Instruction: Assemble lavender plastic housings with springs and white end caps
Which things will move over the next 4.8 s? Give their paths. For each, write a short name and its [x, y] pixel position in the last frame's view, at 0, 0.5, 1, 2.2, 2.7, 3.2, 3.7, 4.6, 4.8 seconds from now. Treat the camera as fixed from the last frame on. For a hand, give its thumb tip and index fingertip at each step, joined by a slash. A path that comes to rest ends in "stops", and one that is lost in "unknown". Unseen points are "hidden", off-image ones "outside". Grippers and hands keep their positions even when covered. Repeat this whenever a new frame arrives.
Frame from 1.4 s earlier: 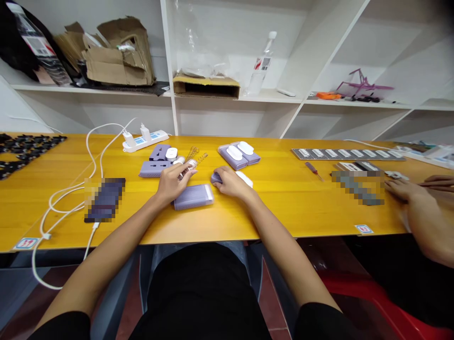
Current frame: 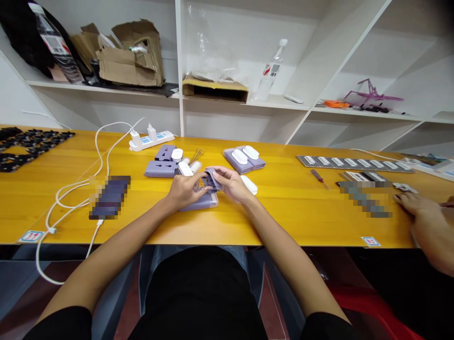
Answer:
lavender oval end cap: [211, 179] [211, 179] [212, 179] [213, 178] [213, 179] [220, 172] [211, 180] [221, 177] [220, 178]
right hand: [213, 175]/[207, 170] [212, 174]/[207, 169] [211, 174]/[208, 169] [214, 171]/[211, 168] [212, 174]/[208, 169] [224, 164]/[220, 161] [211, 174]/[208, 169] [217, 178]/[216, 174] [215, 173]/[212, 173]

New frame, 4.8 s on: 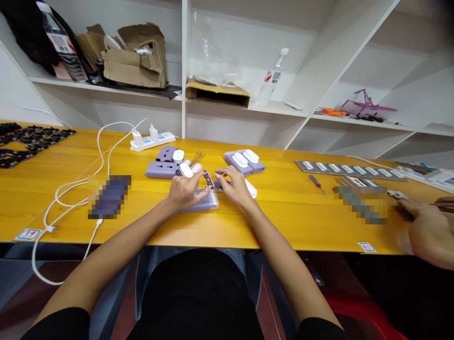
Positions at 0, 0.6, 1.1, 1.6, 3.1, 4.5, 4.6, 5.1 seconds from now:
metal coil springs: [204, 186] [206, 182] [189, 171] [193, 178] [203, 169] [229, 193] stops
small flat lavender plate: hidden [221, 171] [219, 173] [221, 177] [222, 187] [212, 178] [211, 179] [207, 173]
left hand: [208, 186]/[205, 173] [214, 187]/[209, 172] [202, 173]/[194, 169] [209, 182]/[195, 178] [216, 189]/[209, 189] [211, 181]/[212, 177] [211, 181]/[209, 179] [205, 174]/[202, 174]
right hand: [216, 176]/[213, 175] [224, 170]/[220, 167] [221, 170]/[219, 169] [212, 175]/[212, 181] [221, 172]/[225, 176] [214, 175]/[218, 176] [214, 178]/[216, 174] [221, 176]/[213, 164]

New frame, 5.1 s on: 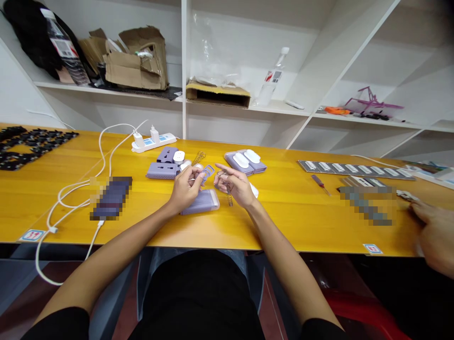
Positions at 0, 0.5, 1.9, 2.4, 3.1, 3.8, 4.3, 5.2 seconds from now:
metal coil springs: [228, 192] [228, 192] [228, 190] [228, 191] [219, 185] [213, 184] stops
left hand: [205, 175]/[202, 175] [205, 176]/[202, 175] [206, 176]/[202, 176] [208, 176]/[203, 177] [211, 182]/[209, 179] [206, 180]/[203, 179] [210, 181]/[207, 179] [208, 180]/[209, 165]
right hand: [222, 177]/[213, 164] [223, 177]/[213, 166] [224, 178]/[228, 173] [217, 180]/[222, 180] [209, 187]/[209, 184] [208, 186]/[205, 182] [209, 185]/[209, 178] [210, 185]/[207, 179]

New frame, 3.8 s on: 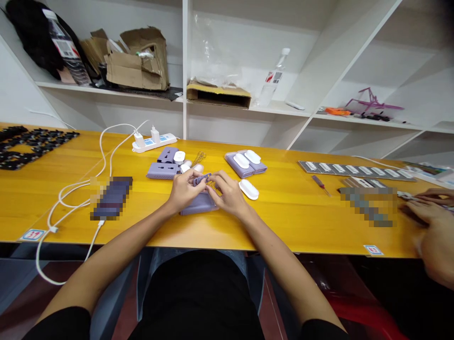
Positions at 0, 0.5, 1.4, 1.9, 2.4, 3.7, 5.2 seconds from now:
left hand: [207, 181]/[203, 179] [210, 182]/[207, 179] [208, 180]/[209, 165] [208, 180]/[210, 168] stops
right hand: [208, 186]/[205, 182] [209, 185]/[209, 179] [210, 185]/[207, 179] [210, 186]/[207, 180] [211, 186]/[207, 179] [211, 185]/[213, 173] [210, 188]/[202, 185]

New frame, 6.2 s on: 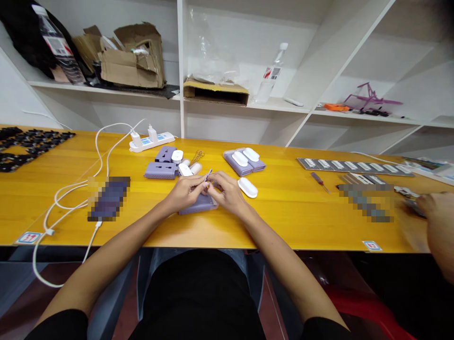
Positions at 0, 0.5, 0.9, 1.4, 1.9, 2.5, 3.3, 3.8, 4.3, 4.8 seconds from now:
left hand: [208, 185]/[215, 185] [205, 182]/[210, 179] [208, 184]/[214, 174] [208, 182]/[208, 171] [206, 186]/[208, 162] [207, 187]/[208, 161] [207, 185]/[206, 161] [206, 185]/[206, 161] [206, 187]/[209, 165] [203, 186]/[210, 167]
right hand: [209, 185]/[204, 182] [207, 184]/[204, 182] [209, 181]/[207, 178] [208, 184]/[202, 175] [208, 186]/[202, 177] [209, 183]/[202, 175] [209, 184]/[201, 173] [209, 184]/[202, 175] [207, 186]/[201, 179] [205, 188]/[201, 183]

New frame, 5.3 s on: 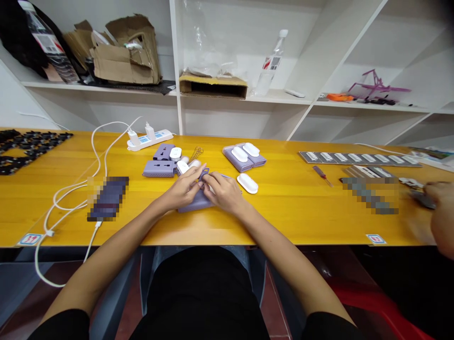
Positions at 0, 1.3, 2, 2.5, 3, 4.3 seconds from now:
left hand: [203, 185]/[211, 166] [207, 188]/[211, 168] [208, 186]/[211, 174] [201, 182]/[207, 176] [203, 179]/[206, 172] [204, 177]/[205, 171]

